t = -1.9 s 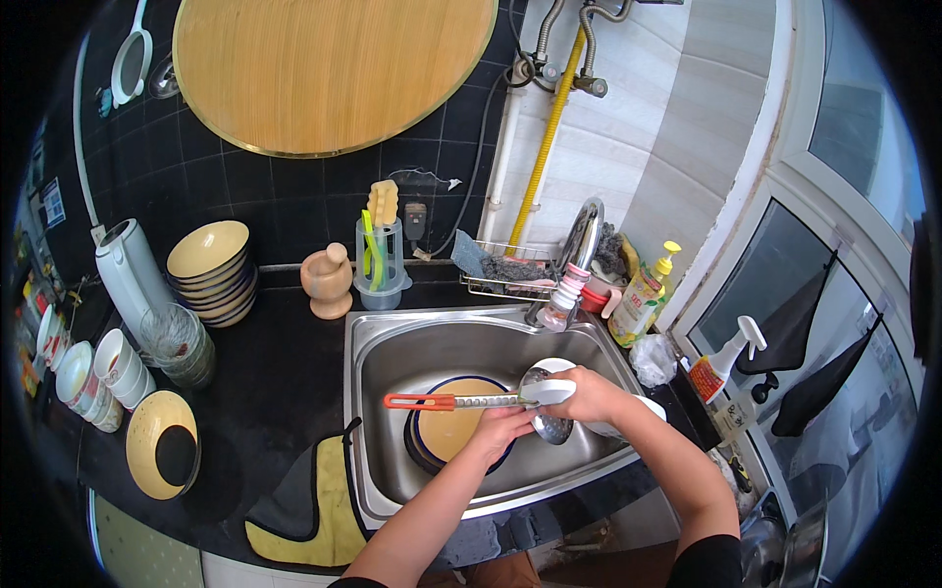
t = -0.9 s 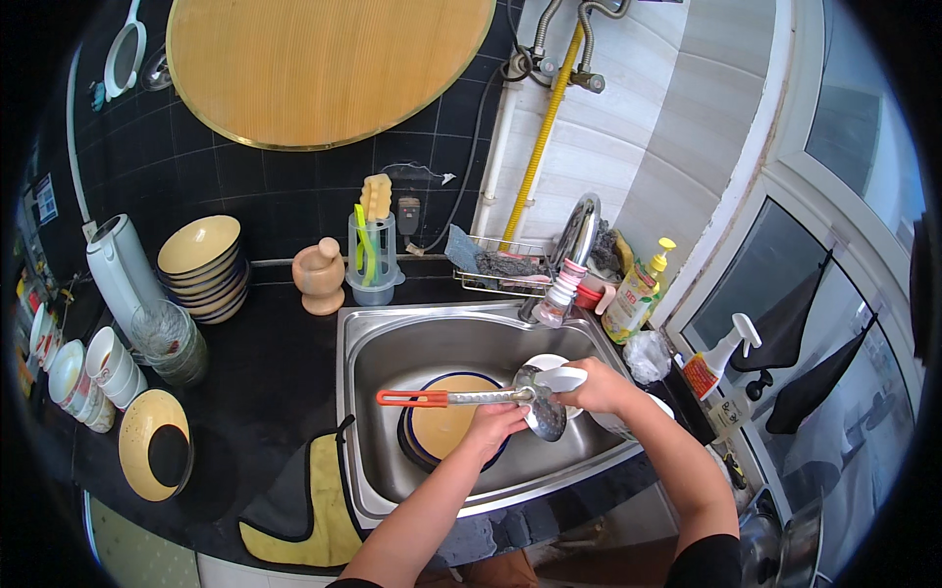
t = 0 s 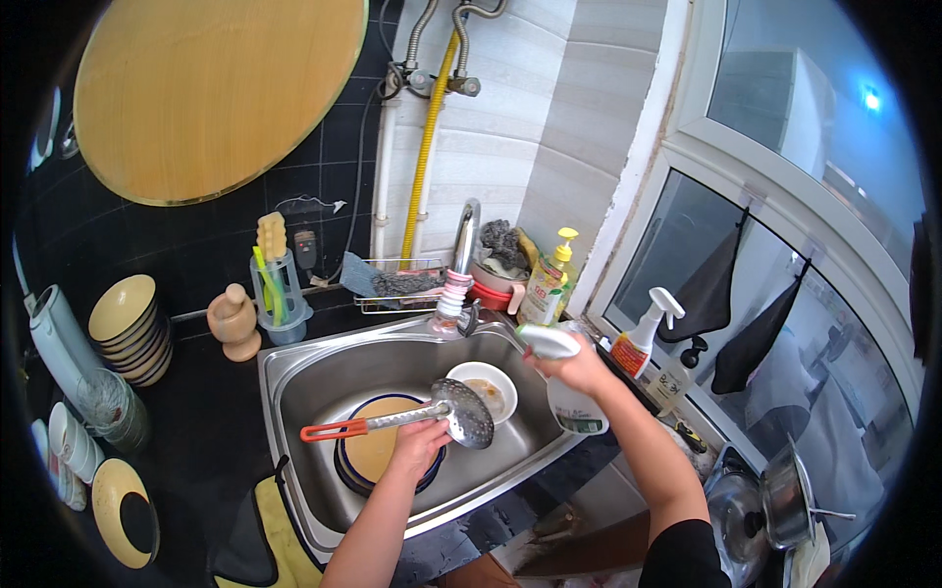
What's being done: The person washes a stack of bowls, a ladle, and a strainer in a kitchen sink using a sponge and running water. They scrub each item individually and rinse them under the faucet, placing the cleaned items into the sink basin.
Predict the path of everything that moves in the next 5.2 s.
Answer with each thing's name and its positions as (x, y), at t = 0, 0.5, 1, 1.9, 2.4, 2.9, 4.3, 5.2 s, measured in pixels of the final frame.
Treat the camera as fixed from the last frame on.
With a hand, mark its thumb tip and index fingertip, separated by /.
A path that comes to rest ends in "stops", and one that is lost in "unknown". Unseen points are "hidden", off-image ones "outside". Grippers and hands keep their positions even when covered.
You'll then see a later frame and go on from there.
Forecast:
metal skimmer with orange handle: (422, 415) (418, 415) (404, 407) (406, 411) (405, 411) (389, 421) (402, 420) (399, 425)
white spray bottle with green nozzle: (570, 391) (614, 364) stops
gray scrubbing cloth: (487, 394) (487, 394) (487, 394) (493, 377) (490, 376) (428, 403) (453, 388) (429, 399)
left hand: (444, 420)/(445, 410) (441, 421)/(443, 414) (426, 410)/(425, 401) (432, 416)/(433, 410) (428, 412)/(429, 407) (407, 403)/(423, 403) (411, 400)/(437, 400) (418, 404)/(435, 405)
right hand: (532, 366)/(531, 353) (619, 320)/(623, 313) (572, 375)/(574, 369) (492, 377)/(497, 375) (484, 382)/(489, 376) (428, 413)/(431, 399) (461, 395)/(460, 382) (438, 402)/(440, 400)

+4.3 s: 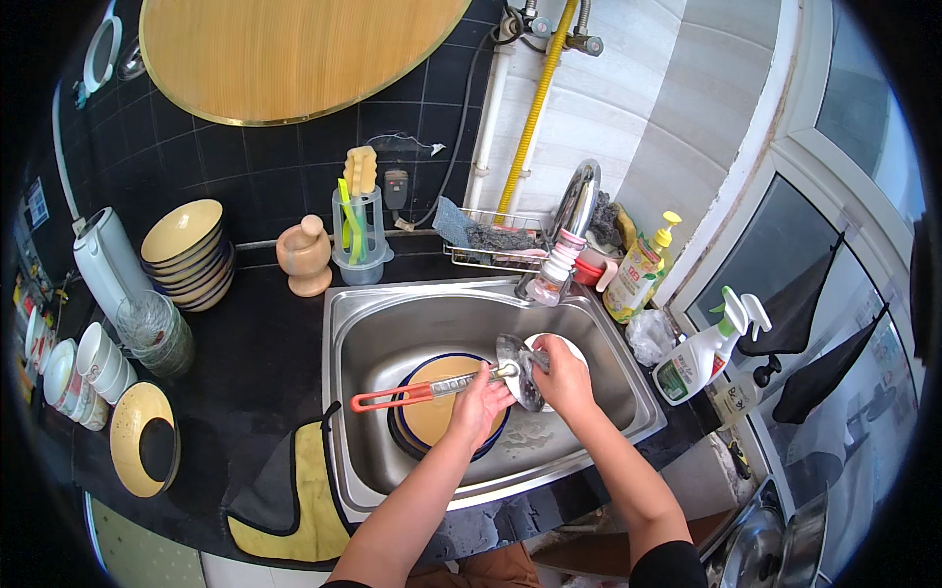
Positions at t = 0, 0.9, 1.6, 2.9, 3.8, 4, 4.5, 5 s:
gray scrubbing cloth: (536, 357) (507, 365) (505, 365) (500, 362) (502, 373) (507, 376) (535, 373) (522, 371)
right hand: (536, 366)/(538, 352) (510, 369)/(513, 367) (510, 367)/(512, 366) (509, 386)/(506, 381) (516, 377)/(515, 374) (520, 378)/(518, 375) (542, 369)/(542, 369) (519, 373)/(520, 369)

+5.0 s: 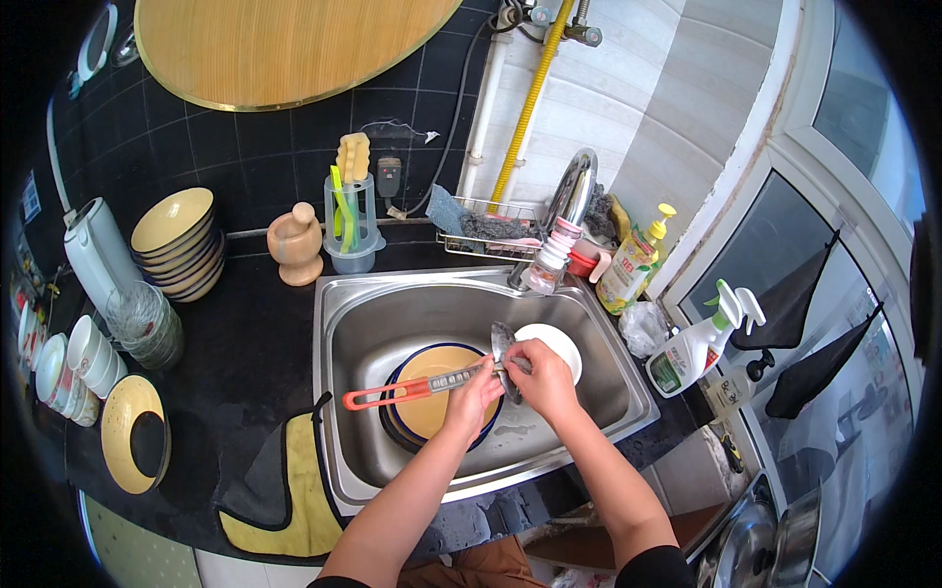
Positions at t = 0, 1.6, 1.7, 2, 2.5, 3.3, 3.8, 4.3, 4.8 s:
metal skimmer with orange handle: (458, 378) (455, 377) (455, 377) (458, 379) (453, 378) (463, 376) (461, 377) (454, 371) (483, 384)
gray scrubbing cloth: (517, 362) (522, 364) (517, 366) (516, 363) (510, 365) (510, 352) (499, 359) (482, 359) (516, 343)
left hand: (487, 361)/(494, 355) (485, 359)/(492, 353) (485, 360)/(492, 353) (484, 361)/(488, 356) (480, 360)/(487, 352) (487, 379)/(497, 354) (485, 381)/(494, 357) (475, 377)/(488, 363) (501, 390)/(502, 359)
right hand: (512, 364)/(514, 360) (514, 363)/(516, 358) (510, 365)/(512, 360) (508, 360)/(513, 357) (504, 360)/(508, 356) (523, 375)/(515, 357) (508, 384)/(497, 369) (492, 393)/(482, 371) (522, 374)/(520, 359)

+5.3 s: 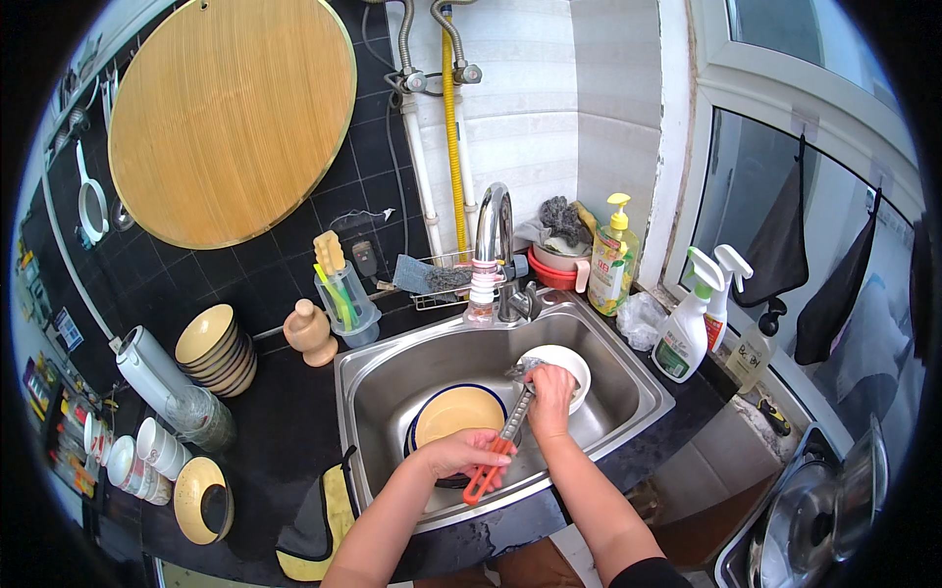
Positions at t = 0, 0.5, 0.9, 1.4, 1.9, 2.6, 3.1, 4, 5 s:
metal skimmer with orange handle: (517, 416) (487, 407) (489, 408) (488, 407) (487, 396) (489, 395) (489, 402) (488, 396) (495, 396)
gray scrubbing cloth: (527, 369) (512, 372) (493, 387) (488, 384) (468, 413) (471, 412) (490, 383) (482, 395) (485, 398)
left hand: (507, 454)/(512, 448) (474, 446)/(471, 440) (473, 443)/(468, 441) (473, 441)/(470, 437) stops
right hand: (537, 386)/(533, 379) (516, 398)/(508, 386) (501, 415)/(492, 408) (502, 411)/(489, 405) (486, 436)/(474, 430) (488, 433)/(476, 430) (504, 410)/(493, 402) (493, 423)/(481, 416) (493, 422)/(481, 415)

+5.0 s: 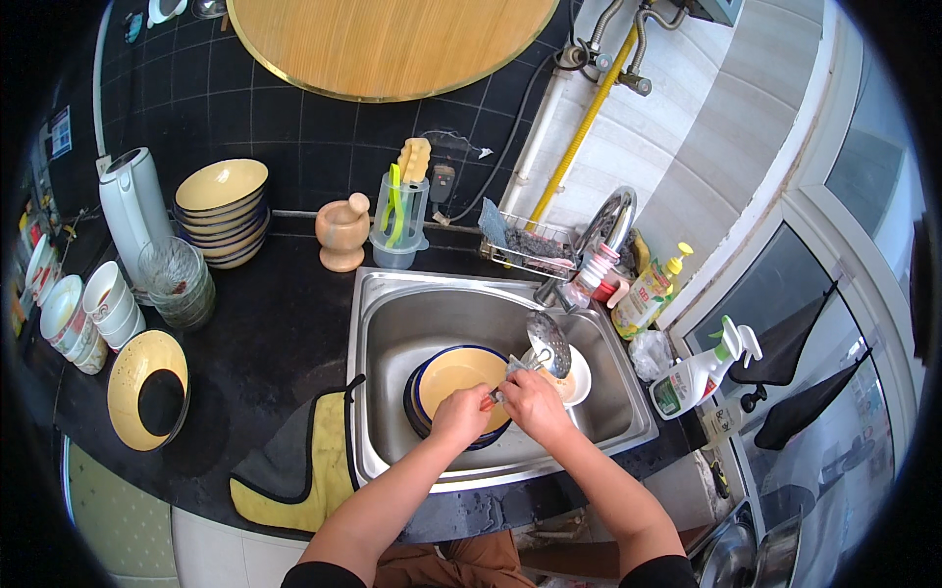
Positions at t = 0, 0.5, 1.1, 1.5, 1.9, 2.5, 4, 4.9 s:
metal skimmer with orange handle: (521, 372) (520, 367) (518, 366) (517, 365) (512, 365) (516, 349) stops
gray scrubbing cloth: (515, 370) (509, 369) (511, 369) (504, 372) (525, 360) (493, 372) (497, 376) (505, 376)
right hand: (514, 397)/(505, 386) (506, 394)/(503, 386) (516, 401)/(506, 387) (501, 399)/(494, 387) (517, 381)/(518, 365) (500, 374)/(499, 378) (497, 382)/(497, 380) (500, 383)/(500, 383)

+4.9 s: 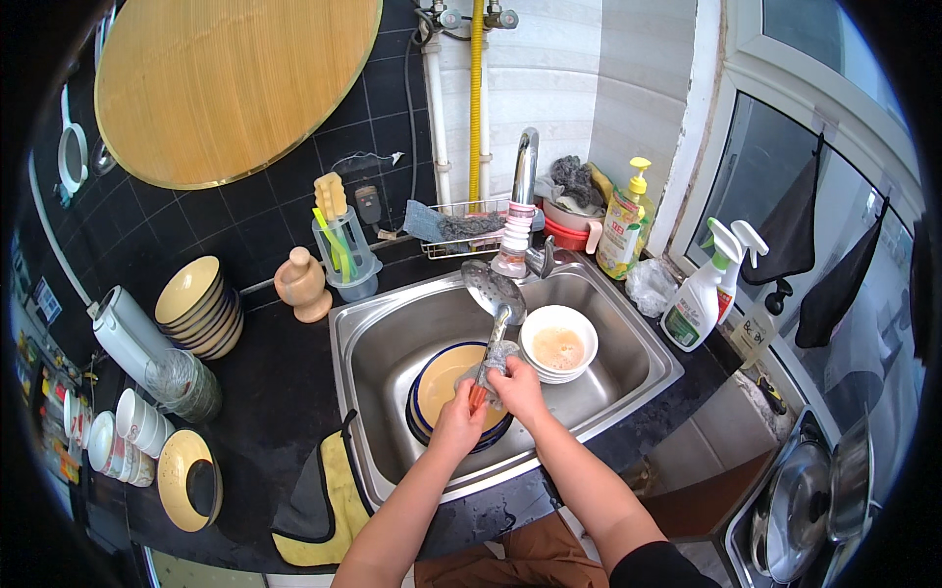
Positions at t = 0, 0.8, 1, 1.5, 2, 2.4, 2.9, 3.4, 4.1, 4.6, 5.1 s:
metal skimmer with orange handle: (495, 337) (480, 331) (490, 334) (473, 332) (486, 330) (488, 331) (491, 331) (492, 331) (482, 328) (494, 332) (492, 333)

